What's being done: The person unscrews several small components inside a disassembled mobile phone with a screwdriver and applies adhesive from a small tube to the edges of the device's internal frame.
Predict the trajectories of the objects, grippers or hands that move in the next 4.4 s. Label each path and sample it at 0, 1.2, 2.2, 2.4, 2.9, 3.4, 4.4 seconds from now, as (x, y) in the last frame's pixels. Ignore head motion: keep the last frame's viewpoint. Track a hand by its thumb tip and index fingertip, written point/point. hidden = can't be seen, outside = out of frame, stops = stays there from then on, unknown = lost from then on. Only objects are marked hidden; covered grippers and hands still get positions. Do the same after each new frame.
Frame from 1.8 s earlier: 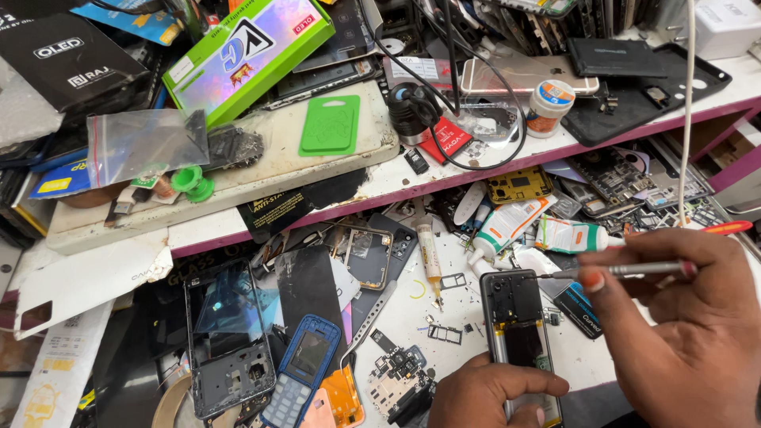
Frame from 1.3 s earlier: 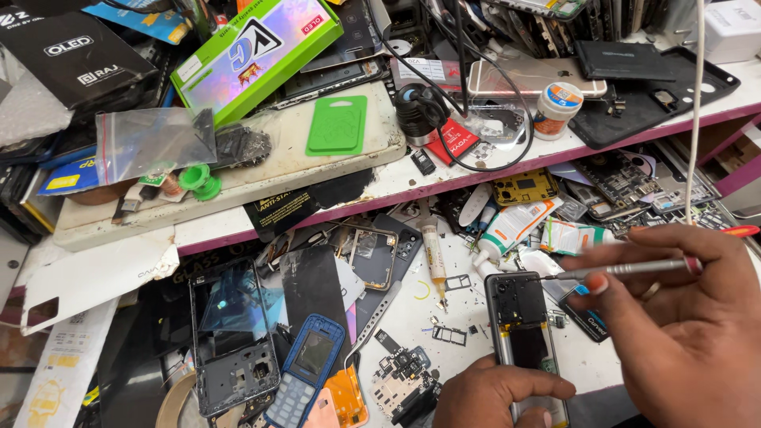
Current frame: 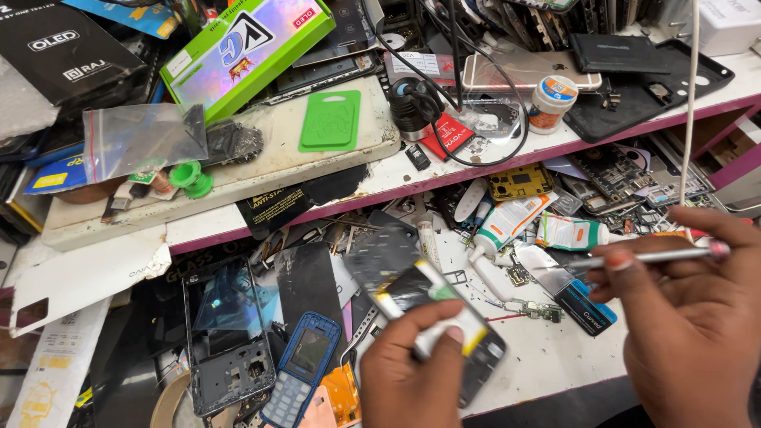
opened black smartphone with exposed battery: (426, 314) (326, 296) (332, 299) (336, 300) (422, 308) (377, 301) (463, 323)
silver precision screwdriver with red cap: (648, 258) (553, 284) (538, 309) (537, 304) (585, 284) (534, 300) (578, 288)
left hand: (458, 332)/(458, 303) (405, 324)/(354, 270) (407, 326)/(360, 272) (411, 319)/(364, 264) (466, 335)/(454, 293) (428, 323)/(412, 282) (498, 340)/(497, 321)
right hand: (621, 252)/(680, 221) (554, 290)/(555, 252) (540, 303)/(540, 270) (538, 299)/(540, 264) (597, 278)/(608, 239) (536, 298)/(539, 262) (604, 286)/(600, 238)

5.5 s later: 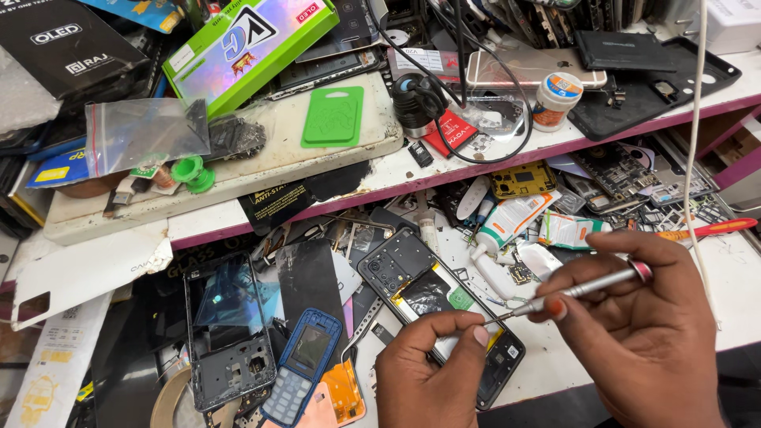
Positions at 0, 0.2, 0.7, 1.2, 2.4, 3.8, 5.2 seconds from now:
opened black smartphone with exposed battery: (440, 311) (450, 312) (512, 341) (518, 346) (522, 358) (421, 307) (635, 375)
silver precision screwdriver with red cap: (573, 292) (572, 298) (601, 290) (591, 291) (584, 287) (482, 261) (442, 250)
left hand: (480, 329)/(478, 314) (500, 344)/(488, 317) (530, 400)/(544, 365) (531, 412)/(549, 377) outside/(560, 403) (444, 345)/(377, 254) (532, 388)/(548, 295)
right hand: (560, 303)/(602, 242) (560, 313)/(609, 227) (575, 298)/(647, 231) (569, 305)/(622, 238) (559, 292)/(583, 251) (504, 313)/(494, 253) (629, 303)/(619, 253)

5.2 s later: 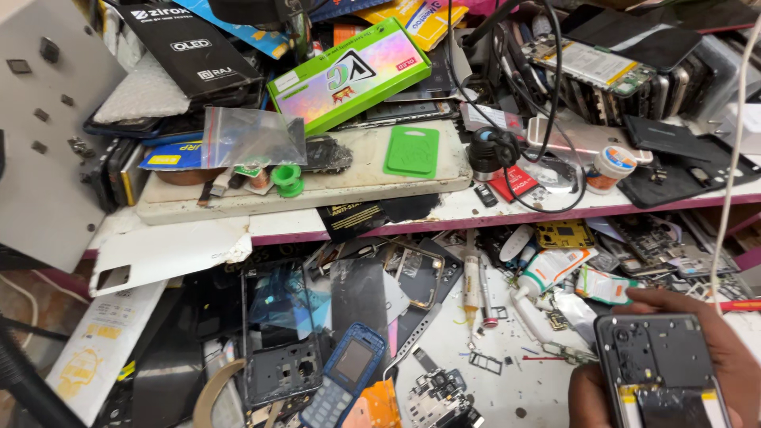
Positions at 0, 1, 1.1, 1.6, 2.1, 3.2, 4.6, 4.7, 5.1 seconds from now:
opened black smartphone with exposed battery: (668, 407) (533, 382) (546, 386) (568, 387) (554, 380) (450, 358) (511, 364) (516, 372) (479, 364)
white and green adhesive tube: (609, 287) (601, 284) (604, 286) (610, 284) (628, 297) (462, 287) (544, 331) (550, 338) (503, 320)
left hand: (591, 403)/(595, 328) (534, 371)/(570, 334) (529, 372)/(568, 336) (535, 368)/(579, 342) (518, 348)/(576, 337) (420, 328)/(446, 287) (518, 345)/(521, 316) (520, 347)/(518, 323) (478, 336)/(480, 310)
right hand: (654, 348)/(642, 305) (643, 310)/(650, 290) (641, 305)/(648, 293) (657, 304)/(652, 290) (701, 321)/(686, 297) (518, 416)/(515, 346) (582, 334)/(569, 335) (573, 334)/(564, 340) (604, 332)/(601, 323)

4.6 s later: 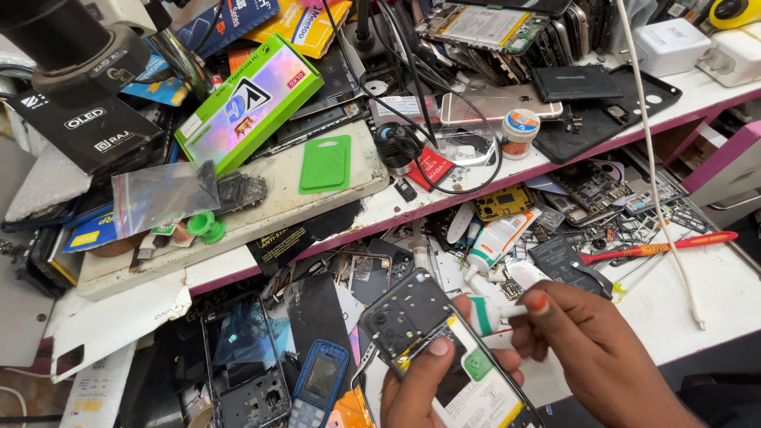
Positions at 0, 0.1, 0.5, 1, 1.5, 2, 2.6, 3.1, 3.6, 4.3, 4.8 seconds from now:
opened black smartphone with exposed battery: (446, 357) (455, 362) (422, 359) (437, 364) (448, 365) (446, 363) (404, 357) (436, 358) (463, 366) (524, 391) (534, 399)
white and green adhesive tube: (479, 315) (489, 319) (440, 311) (457, 316) (474, 320) (477, 325) (431, 312) (475, 327) (603, 269) (615, 291) (611, 292)
left hand: (443, 339)/(460, 303) (448, 339)/(460, 309) (412, 334)/(423, 302) (424, 336)/(438, 306) (437, 338)/(449, 309) (434, 341)/(452, 299) (380, 338)/(410, 291) (411, 339)/(451, 299) (433, 343)/(483, 316) (520, 367)/(557, 357) (533, 372)/(573, 360)
right hand: (525, 308)/(516, 309) (520, 307)/(515, 314) (552, 299)/(550, 290) (537, 294)/(536, 286) (507, 329)/(504, 319) (519, 334)/(517, 343) (559, 316)/(551, 322) (539, 296)/(510, 321) (597, 292)/(565, 265) (619, 258)/(572, 277) (612, 262)/(576, 251)

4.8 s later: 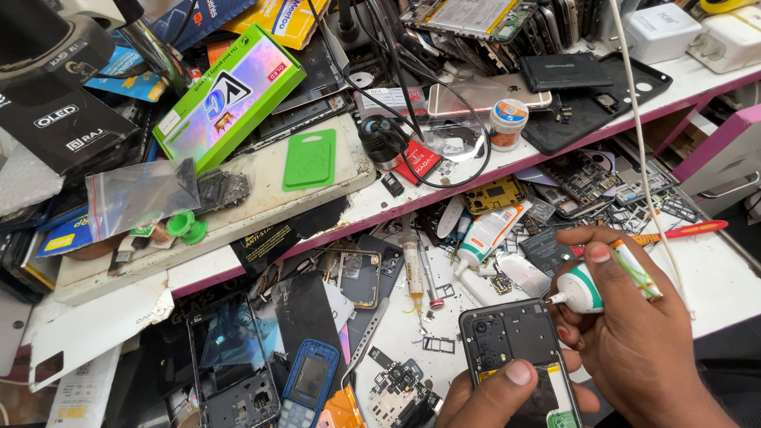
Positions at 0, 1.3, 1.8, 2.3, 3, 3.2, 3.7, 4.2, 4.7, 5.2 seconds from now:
opened black smartphone with exposed battery: (523, 392) (516, 387) (509, 386) (500, 383) (488, 375) (484, 372) (479, 369) (476, 368) (472, 364) (468, 364)
white and green adhesive tube: (601, 282) (594, 286) (590, 292) (582, 295) (572, 302) (569, 306) (566, 310) (565, 312) stops
left hand: (521, 366)/(562, 352) (524, 370)/(549, 350) (513, 367)/(534, 332) (509, 364)/(537, 339) (488, 356)/(519, 329) (486, 351)/(515, 323) (475, 348)/(507, 320) (470, 345)/(505, 326) (462, 341)/(502, 323) (457, 341)/(496, 321)
right hand: (600, 251)/(564, 241) (591, 248)/(561, 245) (585, 253)/(559, 246) (577, 257)/(552, 252) (565, 264)/(538, 257) (561, 270)/(537, 265) (558, 272)/(535, 267) (557, 276)/(531, 270) stops

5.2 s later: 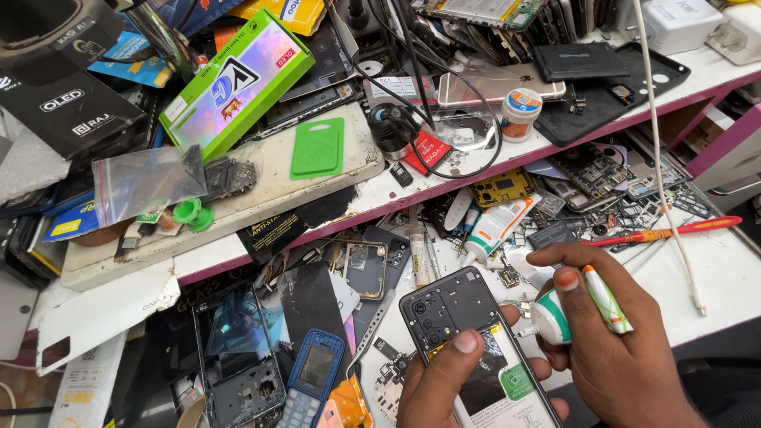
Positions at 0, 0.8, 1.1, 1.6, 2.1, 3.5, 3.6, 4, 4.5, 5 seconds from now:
opened black smartphone with exposed battery: (478, 357) (470, 354) (465, 352) (460, 350) (454, 349) (440, 347) (438, 345) (433, 345) (429, 345) (427, 345)
white and green adhesive tube: (572, 310) (568, 315) (564, 316) (562, 318) (559, 323) (551, 330) (551, 330) (547, 332) stops
left hand: (467, 333)/(506, 314) (454, 328)/(497, 306) (446, 325)/(495, 308) (439, 324)/(482, 302) (428, 323)/(477, 295) (407, 313)/(454, 293) (404, 311)/(452, 291) (397, 309)/(446, 291) (391, 311)/(443, 287) (387, 309)/(438, 286)
right hand: (564, 270)/(542, 266) (559, 280)/(538, 268) (558, 281)/(537, 269) (554, 282)/(534, 276) (550, 286)/(529, 277) (542, 290)/(522, 285) (538, 291)/(520, 285) (536, 292)/(517, 287) stops

